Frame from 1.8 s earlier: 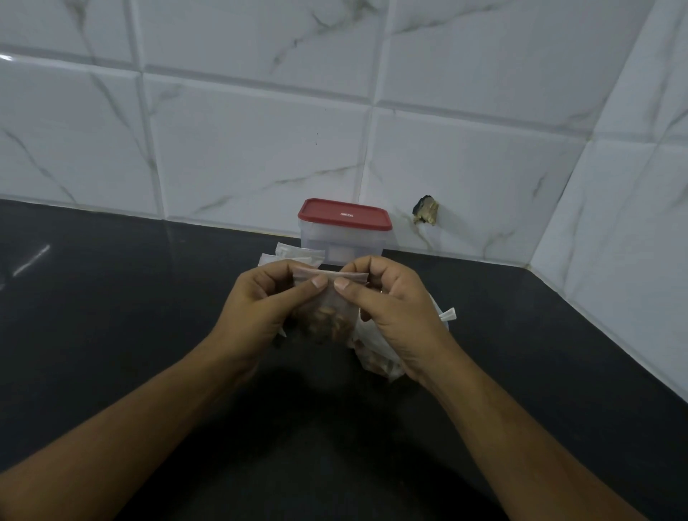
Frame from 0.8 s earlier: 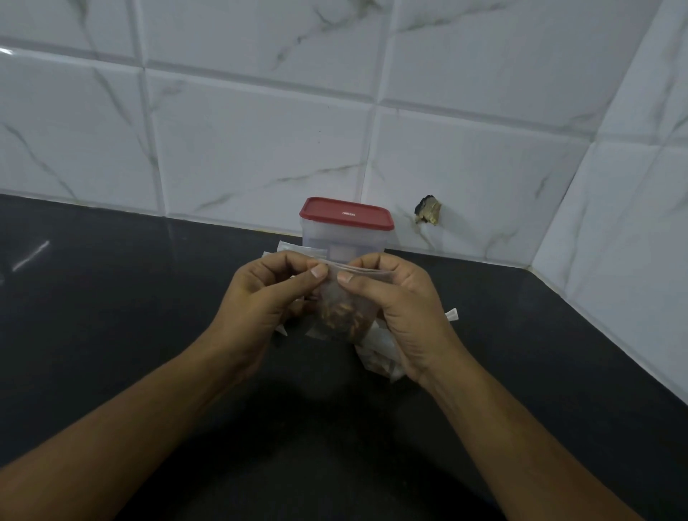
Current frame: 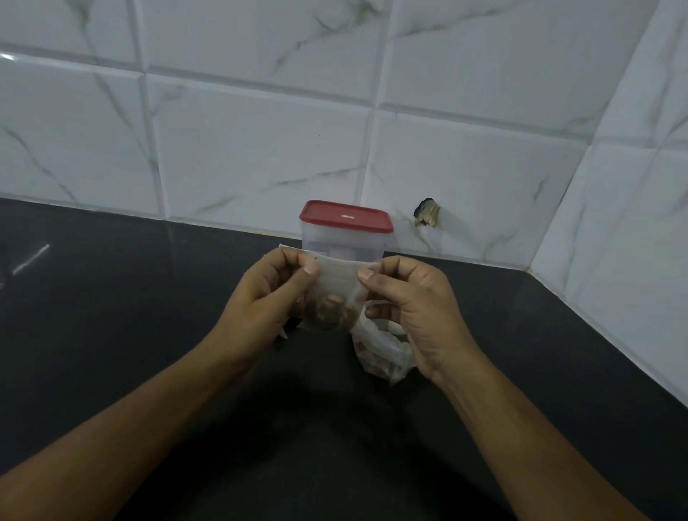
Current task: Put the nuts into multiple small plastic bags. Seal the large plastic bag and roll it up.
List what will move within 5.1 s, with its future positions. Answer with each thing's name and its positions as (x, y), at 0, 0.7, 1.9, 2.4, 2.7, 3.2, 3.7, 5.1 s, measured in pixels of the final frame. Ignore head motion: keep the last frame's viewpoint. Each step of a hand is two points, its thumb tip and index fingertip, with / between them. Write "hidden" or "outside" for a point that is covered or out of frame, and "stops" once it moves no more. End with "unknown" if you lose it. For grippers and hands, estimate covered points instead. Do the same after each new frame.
small clear bag of nuts: (333, 293) (327, 301) (268, 317) (271, 300) stops
white plastic spoon: (451, 317) (451, 317) (451, 317) (410, 313) (444, 254) (410, 253) (405, 249) (422, 255)
large plastic bag with blue zipper: (383, 348) (383, 348) (383, 348) (399, 320) (402, 321) (399, 320) (399, 320) (409, 299)
left hand: (318, 274)/(321, 275) (314, 274)/(309, 284) (259, 271)/(262, 260) (380, 284)/(384, 269) (380, 255)/(380, 259) (375, 259)/(381, 263) (377, 260)/(378, 260) (400, 274)/(397, 277)
right hand: (360, 277)/(360, 278) (354, 279)/(359, 279) (427, 302)/(424, 291) (432, 312)/(422, 312) (471, 259)/(461, 261) (409, 263)/(411, 262) (395, 260)/(406, 262) (441, 280)/(429, 270)

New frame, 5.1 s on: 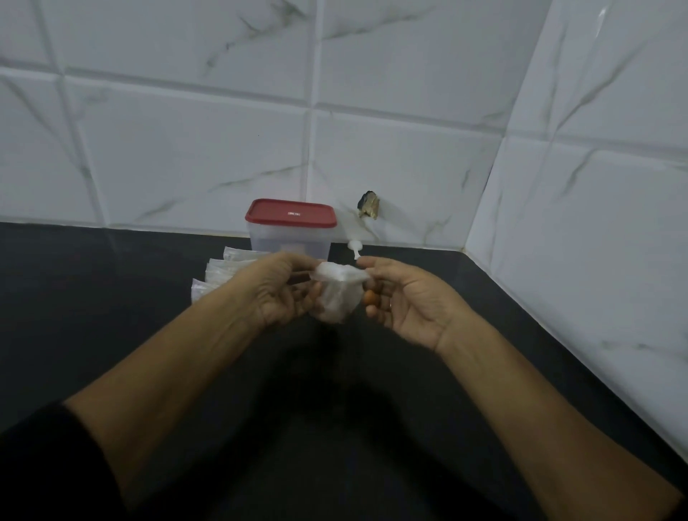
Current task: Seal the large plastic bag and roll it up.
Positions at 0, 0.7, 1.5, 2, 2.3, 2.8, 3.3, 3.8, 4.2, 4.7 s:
large plastic bag with blue zipper: (340, 291) (344, 315) (354, 320) (361, 318) (358, 318) (354, 314) (361, 317) (360, 313) (360, 313) (356, 309)
left hand: (332, 270)/(331, 272) (328, 303)/(322, 288) (336, 286)/(334, 292) (339, 284)/(330, 293) (332, 318)/(335, 317) (317, 313)/(309, 285) (328, 282)/(332, 288) (314, 283)/(311, 273) (329, 271)/(323, 278) (332, 311)/(333, 296)
right hand: (369, 271)/(360, 262) (371, 304)/(358, 293) (371, 288)/(365, 294) (398, 283)/(392, 311) (399, 309)/(384, 311) (417, 324)/(413, 308) (387, 287)/(376, 290) (400, 296)/(393, 286) (405, 278)/(401, 305) (399, 303)/(394, 296)

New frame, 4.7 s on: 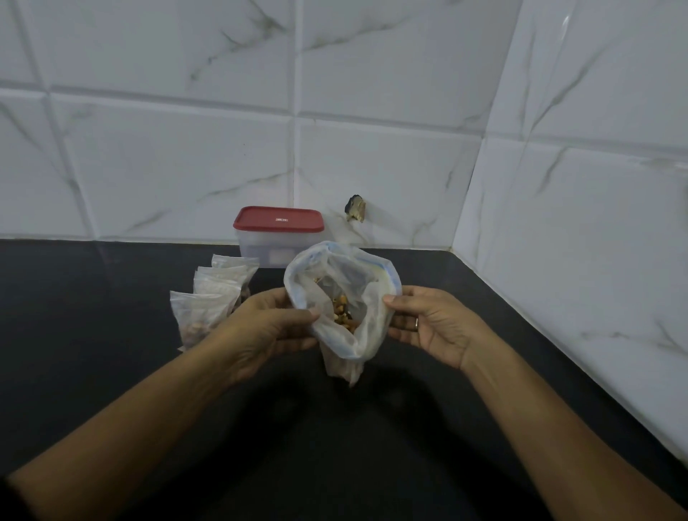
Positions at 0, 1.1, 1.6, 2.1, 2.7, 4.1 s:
large plastic bag with blue zipper: (343, 310) (344, 307) (348, 296) (352, 296) (359, 300) (349, 290)
left hand: (316, 313)/(318, 298) (312, 279)/(311, 273) (305, 258)/(299, 277) (329, 287)/(323, 279) (313, 252)/(316, 254) (300, 203)/(314, 202)
right hand: (382, 302)/(379, 296) (381, 288)/(374, 271) (395, 257)/(398, 284) (391, 297)/(391, 284) (403, 261)/(404, 272) (384, 263)/(385, 254)

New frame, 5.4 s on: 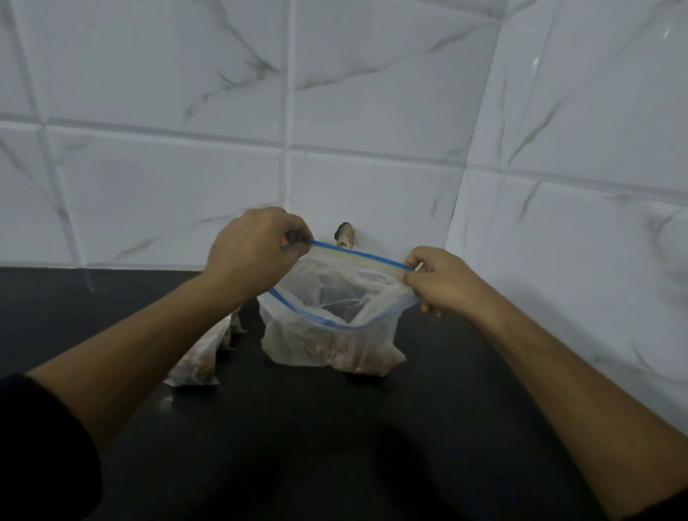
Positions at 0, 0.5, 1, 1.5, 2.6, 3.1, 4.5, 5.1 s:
large plastic bag with blue zipper: (337, 309) (354, 322) (350, 305) (355, 308) (343, 314) (343, 307) (361, 302) (355, 300)
left hand: (307, 238)/(309, 237) (393, 313)/(385, 276) (387, 231)/(383, 241) (408, 233)/(393, 234) (370, 209)/(362, 219) (387, 211)/(387, 220) (278, 244)/(299, 246) (313, 204)/(321, 182)
right hand: (402, 271)/(404, 278) (399, 254)/(395, 262) (399, 342)/(401, 333) (408, 330)/(395, 341) (405, 357)/(408, 359) (406, 363)/(410, 358) (438, 216)/(439, 213) (344, 237)/(348, 192)

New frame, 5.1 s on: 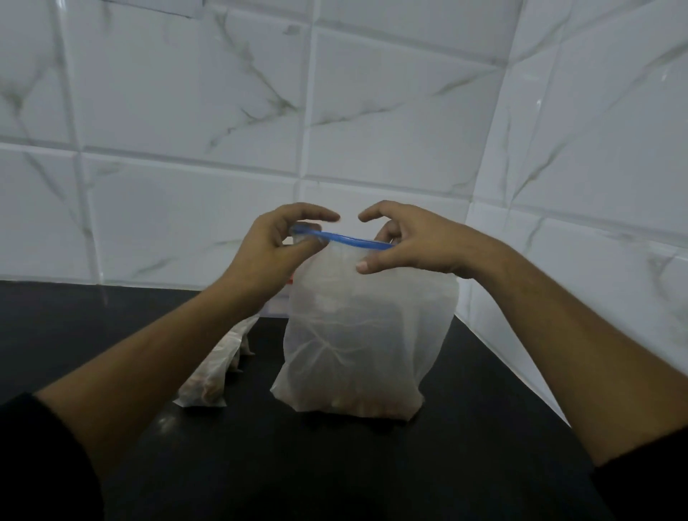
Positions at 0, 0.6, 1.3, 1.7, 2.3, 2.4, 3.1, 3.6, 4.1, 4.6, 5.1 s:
large plastic bag with blue zipper: (363, 328) (370, 323) (365, 319) (366, 325) (385, 317) (383, 311) (350, 295) (398, 274) (402, 288) (373, 289) (382, 317)
left hand: (326, 235)/(335, 215) (329, 236)/(323, 237) (308, 227)/(308, 229) (311, 217)/(297, 235) (324, 213)/(325, 213) (320, 201)/(321, 197) (338, 169)/(336, 177) (324, 310)/(326, 302) (318, 334)/(320, 324) (340, 199)/(352, 201) (358, 229)/(360, 223)
right hand: (355, 266)/(359, 224) (328, 238)/(334, 238) (344, 229)/(339, 225) (351, 235)/(347, 228) (370, 209)/(371, 208) (373, 201)/(379, 204) (357, 200)/(364, 187) (401, 173)/(398, 169) (408, 194)/(403, 188) (393, 184)/(386, 191) (435, 226)/(424, 207)

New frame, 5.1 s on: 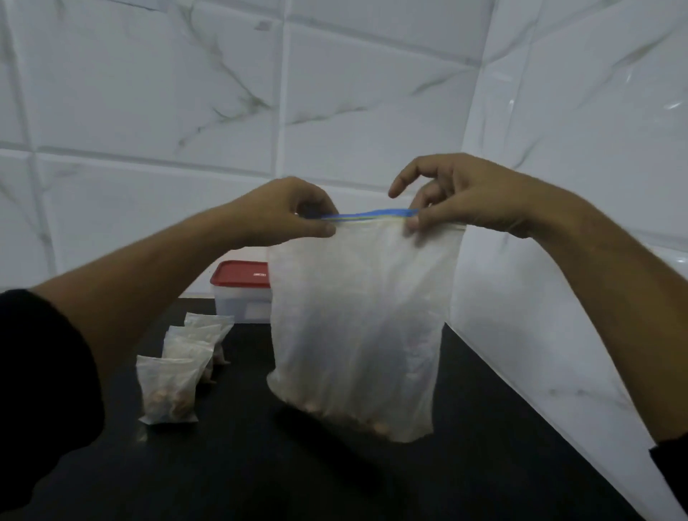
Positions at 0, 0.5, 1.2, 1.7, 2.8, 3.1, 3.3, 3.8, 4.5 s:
large plastic bag with blue zipper: (359, 322) (360, 261) (355, 399) (351, 396) (348, 389) stops
left hand: (332, 232)/(334, 225) (329, 199)/(327, 194) (312, 451)/(321, 446) (311, 453)/(313, 449) (312, 427)/(317, 419) (310, 424)/(316, 416) (313, 431)/(315, 423) (311, 433)/(314, 422) (310, 415)/(314, 406)
right hand: (410, 228)/(399, 208) (409, 207)/(407, 205) (396, 457)/(395, 461) (392, 453)/(389, 456) (389, 428)/(388, 430) (390, 425)/(388, 431) (384, 428)/(388, 433) (382, 427)/(383, 430) (385, 416)/(386, 418)

